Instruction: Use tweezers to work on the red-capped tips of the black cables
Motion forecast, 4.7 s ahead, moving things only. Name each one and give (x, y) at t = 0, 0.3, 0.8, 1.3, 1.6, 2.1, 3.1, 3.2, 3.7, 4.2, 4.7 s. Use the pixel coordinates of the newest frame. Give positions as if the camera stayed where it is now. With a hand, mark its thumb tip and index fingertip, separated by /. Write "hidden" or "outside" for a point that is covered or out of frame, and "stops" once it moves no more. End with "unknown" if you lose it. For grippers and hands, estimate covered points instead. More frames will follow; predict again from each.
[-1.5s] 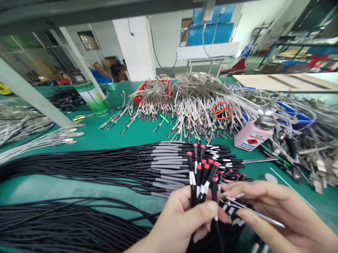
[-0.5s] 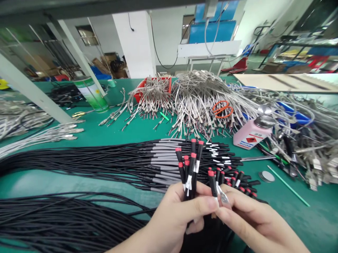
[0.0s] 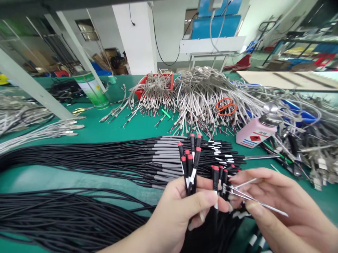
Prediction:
bunch of red-capped black cables: (192, 180) (194, 181) (195, 182) (196, 184) (196, 182) (195, 183) (199, 186) (199, 186) (203, 189) (208, 193) (209, 194)
silver nail clipper: (248, 197) (246, 203) (246, 205) (248, 206) (257, 200) (248, 211) (265, 207) (264, 199) (256, 191) (254, 191) (258, 192)
left hand: (223, 193)/(215, 192) (223, 195)/(215, 195) (225, 197)/(219, 193) (227, 200)/(224, 198) (225, 198)/(224, 192) (229, 208)/(209, 199) (240, 221)/(220, 202) (238, 215)/(218, 200) (237, 211)/(224, 202) (245, 220)/(230, 211) (249, 224)/(232, 212)
right hand: (244, 197)/(243, 173) (247, 205)/(252, 183) (240, 208)/(250, 191) (239, 207)/(254, 198) (244, 202)/(257, 186) (243, 218)/(257, 195) (250, 209)/(264, 187) (252, 199)/(262, 173) (241, 193)/(230, 193) (239, 194)/(231, 201) (239, 195)/(235, 204)

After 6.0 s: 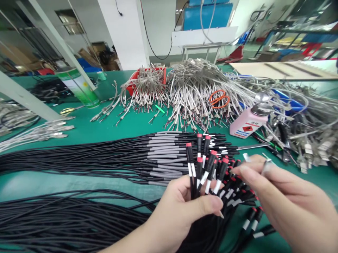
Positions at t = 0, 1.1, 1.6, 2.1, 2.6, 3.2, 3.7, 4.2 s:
silver nail clipper: (261, 167) hidden (244, 201) (241, 202) (258, 177) (252, 181) stops
left hand: (229, 203)/(222, 189) (225, 197)/(220, 191) (222, 194)/(210, 190) (222, 195)/(209, 191) (223, 199)/(213, 195) (230, 202)/(216, 196) (231, 203)/(217, 197) (231, 206)/(217, 200)

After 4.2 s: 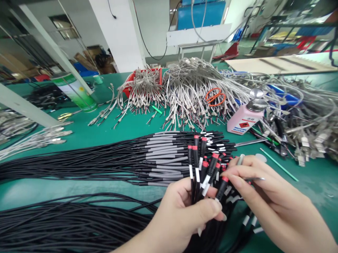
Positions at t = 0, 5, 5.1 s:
bunch of red-capped black cables: (200, 184) (201, 172) (201, 173)
silver nail clipper: (248, 176) (259, 160) (268, 162)
left hand: (228, 203)/(214, 198) (222, 188)/(214, 189) (221, 185)/(212, 187)
right hand: (232, 180)/(223, 180) (238, 164)/(235, 163) (242, 160)/(239, 174)

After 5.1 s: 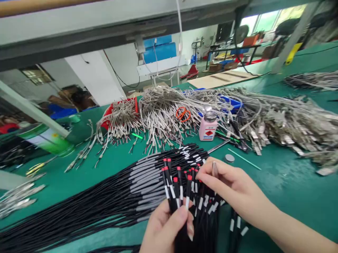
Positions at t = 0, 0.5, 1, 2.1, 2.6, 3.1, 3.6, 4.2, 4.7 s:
bunch of red-capped black cables: (175, 195) (173, 202) (175, 204) (174, 203) (169, 198) (166, 197) (167, 199) (163, 203) (164, 202)
silver nail clipper: (214, 170) (208, 186) (219, 189) (194, 170) (192, 164) stops
flat metal tweezers: (218, 147) (218, 147) (218, 147) (218, 147) (218, 147) (213, 150) (230, 148) (191, 180) (179, 198)
left hand: (188, 202)/(189, 204) (194, 214)/(188, 212) (193, 214)/(189, 212) (188, 206)/(187, 207) (183, 203)/(187, 210) (180, 203)/(184, 205) (181, 205)/(184, 208) (175, 203)/(183, 205) (175, 202)/(181, 207)
right hand: (200, 173)/(202, 186) (191, 195)/(189, 209) (199, 192)/(190, 195) (197, 175)/(190, 168) (246, 145)/(248, 145) (215, 149)/(211, 144) (233, 149)/(232, 145) (205, 184)/(187, 168) (205, 200)/(181, 186)

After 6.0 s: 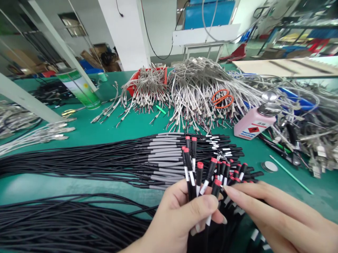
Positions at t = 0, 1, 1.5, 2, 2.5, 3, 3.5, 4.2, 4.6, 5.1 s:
bunch of red-capped black cables: (196, 186) (197, 187) (196, 186) (199, 187) (208, 194) (209, 194) (199, 188) stops
flat metal tweezers: (226, 191) (243, 186) (251, 186) (260, 187) (266, 194) (266, 195) (231, 192) (228, 192) (247, 195) (236, 192)
left hand: (222, 196)/(213, 199) (224, 198)/(214, 201) (222, 198)/(214, 200) (222, 195)/(217, 201) (244, 213)/(228, 214) (233, 204)/(231, 212) (222, 196)/(217, 200) (230, 202)/(216, 206) (225, 204)/(216, 207) (225, 201)/(217, 205)
right hand: (250, 216)/(227, 193) (263, 208)/(240, 190) unknown

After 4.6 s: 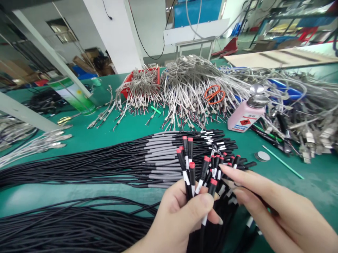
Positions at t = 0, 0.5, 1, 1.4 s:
bunch of red-capped black cables: (192, 185) (192, 184) (201, 188) (194, 184)
flat metal tweezers: (229, 184) (219, 183) (221, 186) (222, 188)
left hand: (213, 195)/(208, 198) (213, 191)/(209, 196) (220, 201)/(221, 208) (215, 191)/(214, 197)
right hand: (235, 192)/(218, 168) (240, 197)/(216, 174) (247, 190)/(219, 166) (233, 196)/(213, 175)

